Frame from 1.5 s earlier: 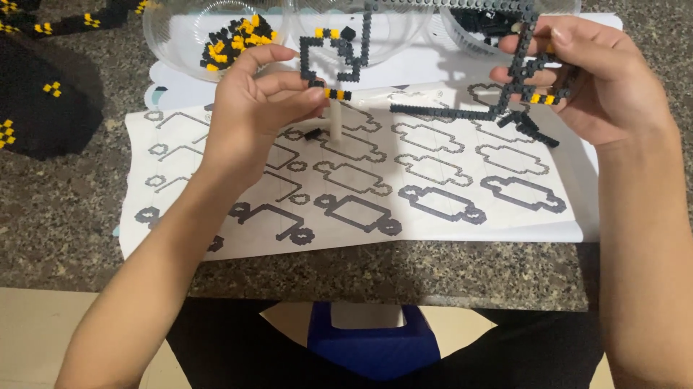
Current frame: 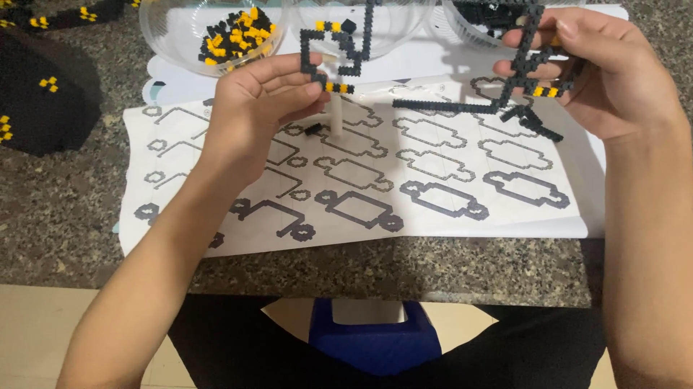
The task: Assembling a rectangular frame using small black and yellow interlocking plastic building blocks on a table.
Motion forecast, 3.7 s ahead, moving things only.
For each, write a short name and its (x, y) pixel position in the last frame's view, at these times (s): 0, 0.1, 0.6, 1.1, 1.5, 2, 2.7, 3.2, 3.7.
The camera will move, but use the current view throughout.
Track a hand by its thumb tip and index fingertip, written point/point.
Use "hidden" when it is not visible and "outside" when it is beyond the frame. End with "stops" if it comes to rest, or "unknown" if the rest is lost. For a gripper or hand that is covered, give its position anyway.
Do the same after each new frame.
black and yellow rectangular block frame: (518, 67) (518, 67) (519, 70) (522, 74) (526, 69) (556, 49) (552, 50) (539, 62) (524, 72)
short black and yellow block strip: (337, 88) (336, 89) (335, 90) (335, 93) (337, 90) (328, 95) (304, 88) (299, 95) (290, 84)
left hand: (318, 89)/(319, 60) (317, 89)/(320, 61) (318, 88)/(321, 57) (319, 89)/(322, 57) (323, 88)/(324, 53) (311, 89)/(321, 54) (293, 93)/(302, 66) (293, 74)/(298, 64) (277, 77)/(282, 77)
right hand: (558, 35)/(526, 23) (557, 33)/(528, 23) (594, 4)/(535, 30) (612, 3)/(541, 33) (567, 44)/(537, 22) (597, 17)/(602, 8) (589, 17)/(595, 7) (569, 26)/(564, 28) (558, 34)/(533, 22)

